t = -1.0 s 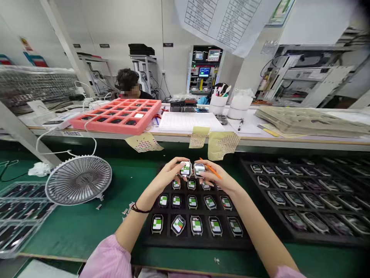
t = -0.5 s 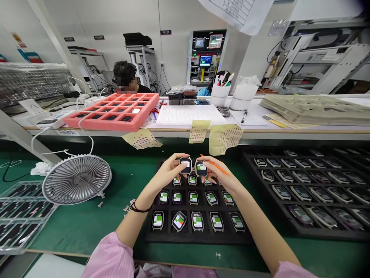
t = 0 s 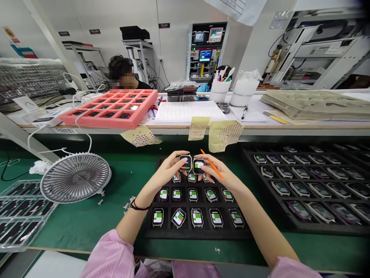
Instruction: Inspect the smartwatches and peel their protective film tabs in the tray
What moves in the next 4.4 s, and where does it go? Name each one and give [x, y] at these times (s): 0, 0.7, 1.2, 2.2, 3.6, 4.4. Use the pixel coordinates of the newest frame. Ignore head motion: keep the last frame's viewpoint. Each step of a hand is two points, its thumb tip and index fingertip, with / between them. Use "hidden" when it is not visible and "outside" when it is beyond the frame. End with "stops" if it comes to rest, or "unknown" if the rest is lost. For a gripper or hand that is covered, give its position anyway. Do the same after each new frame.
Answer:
orange stick tool: [213, 165] [231, 174] [289, 197] [216, 163] stops
square smartwatch body: [186, 163] [186, 178] [166, 206] [182, 159] [182, 158] [179, 160]
square smartwatch body: [199, 166] [213, 174] [343, 249] [201, 161] [202, 164] [202, 165]
left hand: [187, 159]/[189, 153] [188, 197]/[191, 165] [160, 219]/[174, 183] [185, 158]/[186, 149] [184, 158]/[185, 150] [182, 154]/[183, 154]
right hand: [200, 166]/[194, 158] [215, 193]/[208, 164] [321, 228]/[249, 185] [203, 164]/[198, 154] [203, 162]/[197, 157] [201, 163]/[197, 158]

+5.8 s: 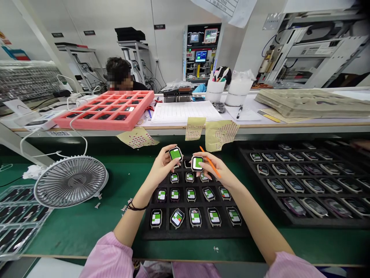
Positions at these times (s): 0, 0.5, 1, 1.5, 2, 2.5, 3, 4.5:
orange stick tool: [210, 162] [213, 163] [209, 163] [209, 162] [209, 163] [207, 163] [207, 163] [210, 175]
square smartwatch body: [176, 154] [172, 160] [176, 157] [175, 154] [172, 156] [173, 159] [179, 159] [189, 178]
square smartwatch body: [198, 163] [203, 166] [198, 163] [197, 161] [197, 163] [198, 164] [197, 164] [196, 176]
left hand: [181, 158]/[176, 146] [176, 151]/[175, 154] [182, 162]/[179, 150] [177, 156]/[175, 144] [174, 151]/[175, 148] [173, 150]/[177, 151] [186, 168]/[182, 151] [194, 183]/[200, 169]
right hand: [199, 164]/[193, 155] [199, 160]/[197, 160] [196, 169]/[193, 156] [196, 166]/[193, 155] [198, 164]/[193, 155] [194, 170]/[192, 158] [196, 165]/[192, 157] [194, 180]/[189, 171]

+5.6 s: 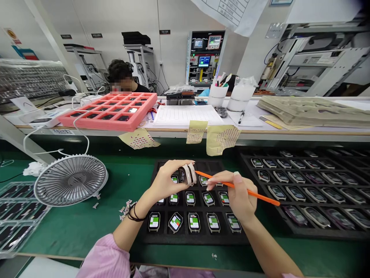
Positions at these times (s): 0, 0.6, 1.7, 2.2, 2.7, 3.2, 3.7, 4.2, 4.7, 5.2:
orange stick tool: [237, 188] [240, 190] [238, 196] [247, 196] [211, 175] [215, 174] [219, 173] [222, 168] [222, 164] [205, 174]
square smartwatch body: [185, 175] [186, 177] [188, 178] [191, 179] [190, 176] [191, 170] [180, 161] [191, 168] [200, 166] [201, 165]
square smartwatch body: [193, 174] [194, 176] [197, 177] [198, 178] [199, 172] [200, 175] [201, 170] [215, 168] stops
left hand: [188, 181]/[194, 165] [189, 182]/[196, 167] [189, 183]/[198, 168] [190, 182]/[199, 168] [193, 182]/[196, 164] [195, 178]/[191, 161] [188, 169]/[181, 153] [191, 176]/[193, 165] [200, 170]/[200, 165] [172, 176]/[172, 176]
right hand: [234, 175]/[211, 183] [238, 178]/[213, 185] [232, 183]/[208, 190] [242, 180]/[217, 189] [192, 178]/[208, 179] [201, 169]/[212, 177] [203, 168]/[214, 175] [213, 166]/[221, 170] [217, 167]/[219, 168] [198, 175]/[201, 178]

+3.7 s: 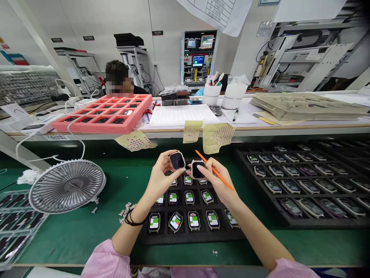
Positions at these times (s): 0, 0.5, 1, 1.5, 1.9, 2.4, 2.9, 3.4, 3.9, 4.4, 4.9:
orange stick tool: [215, 171] [219, 165] [219, 162] [203, 173] [193, 168] [190, 170] [190, 170] [195, 169] [201, 169] stops
square smartwatch body: [177, 161] [189, 168] [198, 165] [199, 164] [199, 164] [199, 164] [199, 164] hidden hidden hidden hidden
square smartwatch body: [198, 169] [212, 166] stops
square smartwatch body: [173, 181] [173, 181] [173, 181] [173, 181] [175, 181] [177, 180] [178, 179] [183, 172] [178, 174] stops
square smartwatch body: [188, 179] [188, 179] [188, 179] [188, 179] [188, 179] [188, 179] [188, 177] [192, 168] [190, 171] stops
left hand: [184, 169]/[177, 153] [189, 176]/[191, 164] [198, 169]/[197, 164] [170, 176]/[170, 177] [177, 179]/[175, 177] [175, 172]/[175, 177] [177, 174]/[179, 175] [182, 168]/[181, 165] [179, 171]/[181, 167] [181, 174]/[181, 168] [179, 172]/[181, 168]
right hand: [199, 167]/[210, 173] [211, 164]/[218, 168] [214, 165]/[216, 166] [196, 174]/[199, 177] [189, 174]/[186, 172] [187, 172]/[183, 171] [186, 175]/[182, 172] [191, 163]/[189, 163] [193, 167]/[189, 167] [190, 172]/[188, 168] [191, 170]/[189, 168]

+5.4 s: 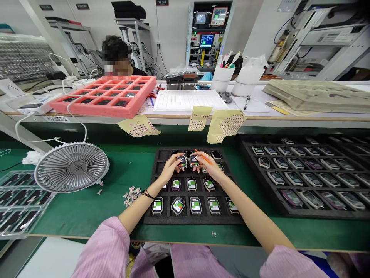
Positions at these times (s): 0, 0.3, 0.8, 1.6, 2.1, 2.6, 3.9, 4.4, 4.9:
right hand: [197, 158]/[193, 156] [192, 163]/[192, 154] [193, 161]/[192, 156] [193, 160]/[191, 155] [194, 159]/[193, 156] [196, 157]/[194, 157] [191, 165]/[194, 156] [192, 164]/[195, 156] [193, 161]/[194, 155]

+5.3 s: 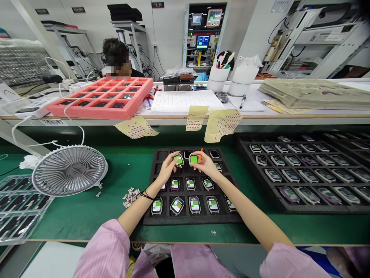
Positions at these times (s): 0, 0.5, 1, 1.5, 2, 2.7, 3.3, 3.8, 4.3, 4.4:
orange stick tool: [201, 155] [200, 153] [197, 157] [193, 160] [195, 166] [195, 166] [209, 160] [208, 164] stops
square smartwatch body: [179, 160] [177, 160] [184, 165] [182, 168] [184, 171] [183, 171] [180, 165] stops
square smartwatch body: [194, 160] [193, 160] [192, 162] [188, 166] [190, 169] [189, 169] [186, 163] stops
left hand: [179, 158]/[180, 152] [178, 158]/[179, 153] [188, 171]/[188, 157] [185, 171]/[187, 162] [191, 176]/[190, 164] [191, 176]/[190, 163] [189, 171]/[185, 157] stops
right hand: [190, 165]/[192, 155] [192, 160]/[192, 155] [191, 157]/[189, 157] [184, 168]/[182, 159] [189, 172]/[182, 164] [186, 172]/[182, 163] [212, 155]/[199, 162] [210, 159]/[197, 164] [202, 158]/[193, 165] [201, 158]/[193, 165]

